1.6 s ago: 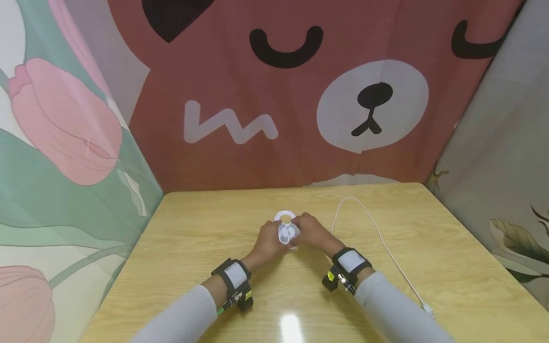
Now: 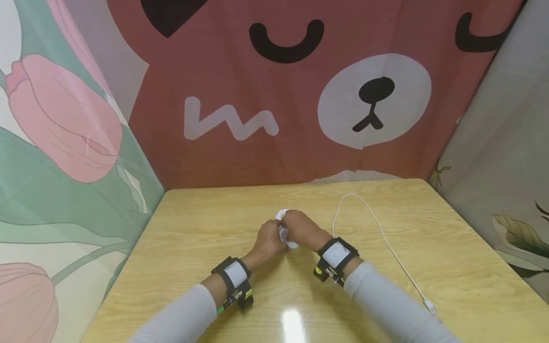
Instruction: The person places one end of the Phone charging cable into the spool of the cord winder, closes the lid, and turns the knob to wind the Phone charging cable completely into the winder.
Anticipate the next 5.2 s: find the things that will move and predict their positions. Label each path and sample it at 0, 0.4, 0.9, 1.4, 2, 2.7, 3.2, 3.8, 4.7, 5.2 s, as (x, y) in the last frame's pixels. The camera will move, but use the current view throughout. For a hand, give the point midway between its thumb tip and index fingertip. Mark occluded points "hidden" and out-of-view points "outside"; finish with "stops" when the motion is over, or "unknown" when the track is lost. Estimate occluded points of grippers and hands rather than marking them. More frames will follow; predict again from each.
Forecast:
white phone charging cable: (354, 194) (354, 194) (354, 194) (354, 194) (354, 194) (352, 195) (359, 198) (365, 201) (366, 205) (311, 186)
left hand: (288, 239) (289, 241) (288, 241) (288, 240) (288, 240) (285, 236) (312, 213) (302, 204) (290, 201) (268, 191)
right hand: (290, 234) (290, 234) (289, 235) (302, 222) (360, 265) (352, 264) (322, 209) (311, 195) (306, 197) (322, 185)

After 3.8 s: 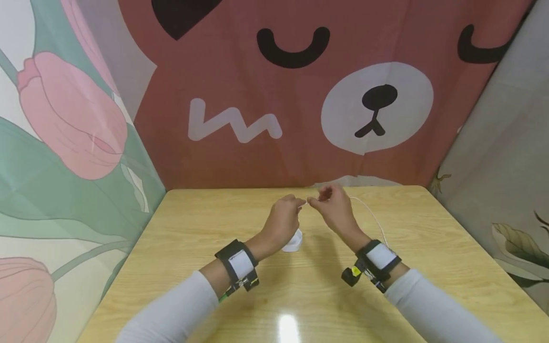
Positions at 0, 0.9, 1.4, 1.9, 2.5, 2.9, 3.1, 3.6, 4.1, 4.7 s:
white phone charging cable: (366, 206) (368, 209) (313, 189) (318, 186) (327, 188) (328, 188) (325, 190) (305, 195) (299, 192) (295, 189)
left hand: (304, 207) (292, 204) (271, 193) (243, 191) (219, 194) (212, 209) (214, 213) (280, 199) (300, 196) (275, 192)
right hand: (313, 198) (308, 199) (325, 189) (338, 186) (351, 189) (340, 186) (335, 188) (317, 192) (307, 193) (314, 192)

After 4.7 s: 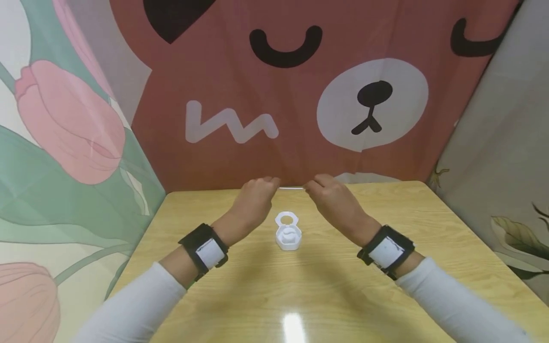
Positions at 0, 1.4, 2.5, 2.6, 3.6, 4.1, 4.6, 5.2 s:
white phone charging cable: (293, 188) (288, 184) (294, 201) (293, 199) (294, 184) (294, 184) (301, 184) (308, 181)
left hand: (272, 191) (222, 187) (252, 195) (266, 193) (268, 185) (253, 184) (238, 186) (212, 185)
right hand: (310, 190) (348, 186) (324, 183) (320, 183) (323, 188) (333, 188) (364, 188) (403, 187)

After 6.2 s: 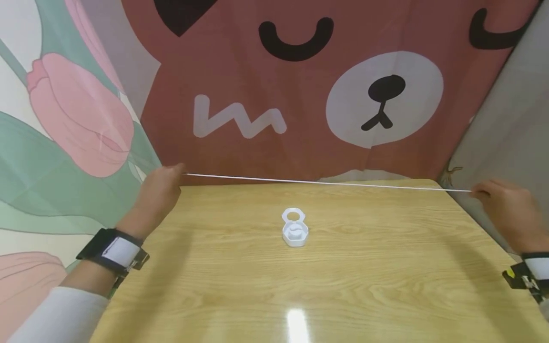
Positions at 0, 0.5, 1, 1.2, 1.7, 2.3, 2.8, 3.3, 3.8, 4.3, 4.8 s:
white phone charging cable: (326, 183) (327, 194) (330, 247) (325, 260) (310, 267) (308, 267) (311, 267) (341, 267) (342, 275) (345, 279) (345, 286)
left hand: (180, 178) (174, 176) (198, 167) (210, 174) (233, 195) (238, 188) (262, 190) (268, 204) (276, 227) (280, 231) (283, 228)
right hand: (477, 195) (486, 206) (460, 199) (446, 204) (420, 224) (367, 206) (272, 212) (307, 213) (308, 218) (313, 224) (313, 228)

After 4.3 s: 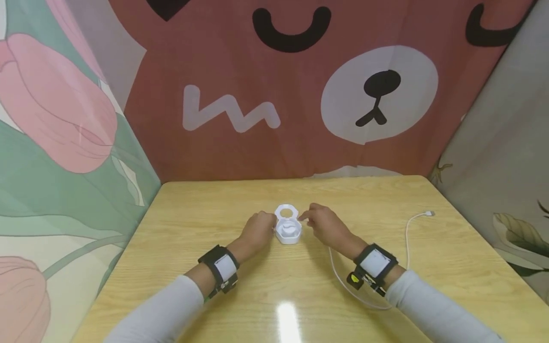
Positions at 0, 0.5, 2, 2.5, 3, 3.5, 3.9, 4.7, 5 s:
white phone charging cable: (339, 277) (342, 281) (348, 282) (348, 280) (353, 290) (358, 295) stops
left hand: (274, 229) (276, 226) (297, 229) (295, 229) (294, 228) (287, 227) stops
right hand: (307, 222) (307, 226) (306, 226) (308, 228) (308, 230) (295, 230) (292, 229) (290, 203) (283, 208)

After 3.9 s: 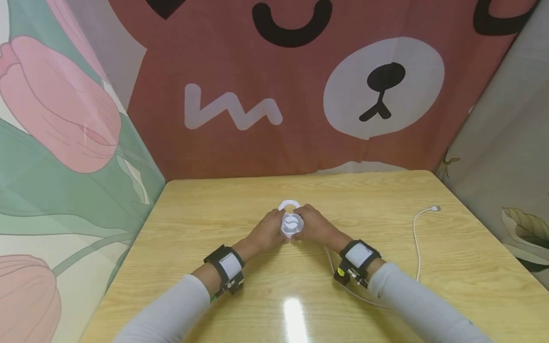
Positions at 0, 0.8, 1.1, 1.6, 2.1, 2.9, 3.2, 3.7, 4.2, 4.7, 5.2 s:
white hexagonal cord winder: (292, 224) (291, 224) (290, 223) (291, 223) (288, 222) (280, 221) (285, 223) (288, 222) (285, 196) (284, 178) (284, 164)
white phone charging cable: (357, 295) (353, 296) (353, 296) (353, 296) (353, 296) (353, 296) (353, 296) (376, 310) (366, 300) (363, 328) outside
left hand: (289, 226) (290, 229) (291, 228) (291, 230) (290, 229) (289, 229) (290, 228) (290, 227) (286, 201) (282, 182) (282, 169)
right hand: (295, 226) (293, 200) (286, 205) (284, 206) (283, 198) (289, 232) (288, 227) (288, 222) (286, 197) (284, 179) (285, 166)

